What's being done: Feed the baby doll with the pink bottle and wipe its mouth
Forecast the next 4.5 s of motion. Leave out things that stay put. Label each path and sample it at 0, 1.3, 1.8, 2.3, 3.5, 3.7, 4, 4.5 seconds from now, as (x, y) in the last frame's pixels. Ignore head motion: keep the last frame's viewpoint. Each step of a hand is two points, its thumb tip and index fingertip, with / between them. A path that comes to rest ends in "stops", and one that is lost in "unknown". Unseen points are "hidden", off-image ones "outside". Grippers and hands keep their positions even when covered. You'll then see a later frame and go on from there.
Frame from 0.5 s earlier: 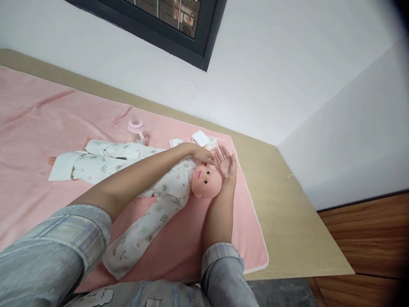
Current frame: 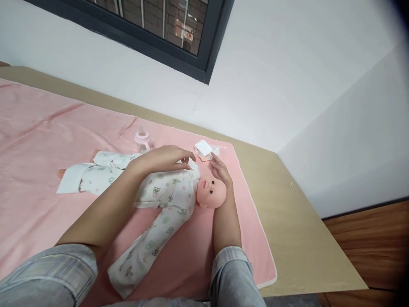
white wipe: (204, 148) (197, 169) (193, 165) (194, 178) (200, 179) (200, 179) (204, 176) (206, 176)
left hand: (187, 165)/(194, 163) (199, 174)/(202, 167) (199, 169)/(196, 168) (200, 180)/(188, 177) (196, 179)/(194, 182) (196, 178)/(195, 182) (199, 176)/(199, 182) (199, 176)/(202, 180)
right hand: (211, 163)/(211, 152) (216, 169)/(206, 166) (213, 171)/(201, 166) (223, 164)/(217, 158) (211, 167)/(208, 163) stops

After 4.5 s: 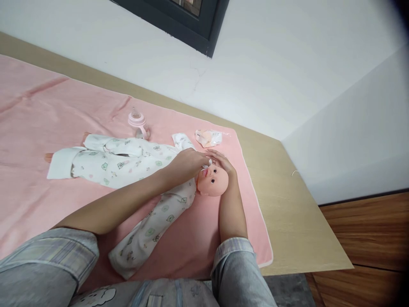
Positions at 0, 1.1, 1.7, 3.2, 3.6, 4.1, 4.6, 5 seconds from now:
white wipe: (206, 164) (207, 165) (202, 176) (204, 168) (205, 175) (209, 171) (204, 156) (197, 150)
left hand: (199, 165)/(203, 169) (198, 166)/(204, 171) (197, 173)/(192, 179) (197, 165)/(198, 171) (197, 173)/(197, 179) (200, 171)/(202, 176) (195, 156)/(201, 158) (191, 151)/(203, 145)
right hand: (212, 154)/(208, 151) (213, 154)/(209, 150) (212, 154)/(209, 150) (212, 154)/(209, 150) (212, 154)/(209, 150) (211, 154)/(208, 150) (213, 153)/(210, 149) (204, 155)/(201, 137)

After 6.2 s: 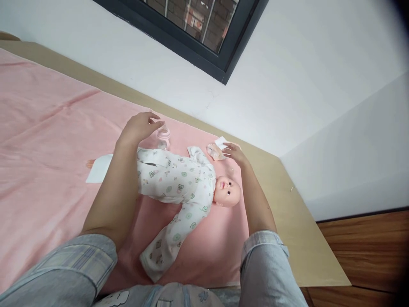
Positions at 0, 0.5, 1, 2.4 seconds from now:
pink baby bottle: (164, 138) (164, 138) hidden (212, 156)
clear bottle cap: hidden (232, 170) (234, 169) (236, 154)
left hand: (164, 123)/(160, 121) (154, 133)/(158, 122) unknown
right hand: (224, 150)/(223, 145) (235, 161)/(234, 158) (228, 171)/(234, 164) (222, 162)/(245, 138)

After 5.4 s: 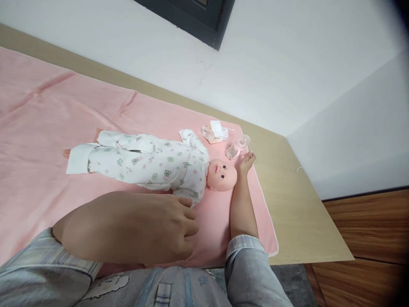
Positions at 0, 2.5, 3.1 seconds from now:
pink baby bottle: (236, 148) (242, 138) (208, 137)
clear bottle cap: (245, 141) (254, 130) (219, 130)
right hand: (252, 152)/(250, 152) (242, 134)/(251, 128) (203, 140)/(218, 118)

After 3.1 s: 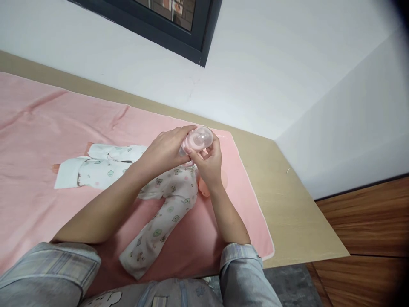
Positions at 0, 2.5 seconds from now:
pink baby bottle: (193, 144) (133, 132)
clear bottle cap: (203, 137) (130, 124)
left hand: (194, 154)/(201, 134) (138, 105)/(105, 85)
right hand: (188, 148)/(204, 127) (222, 154)/(226, 151)

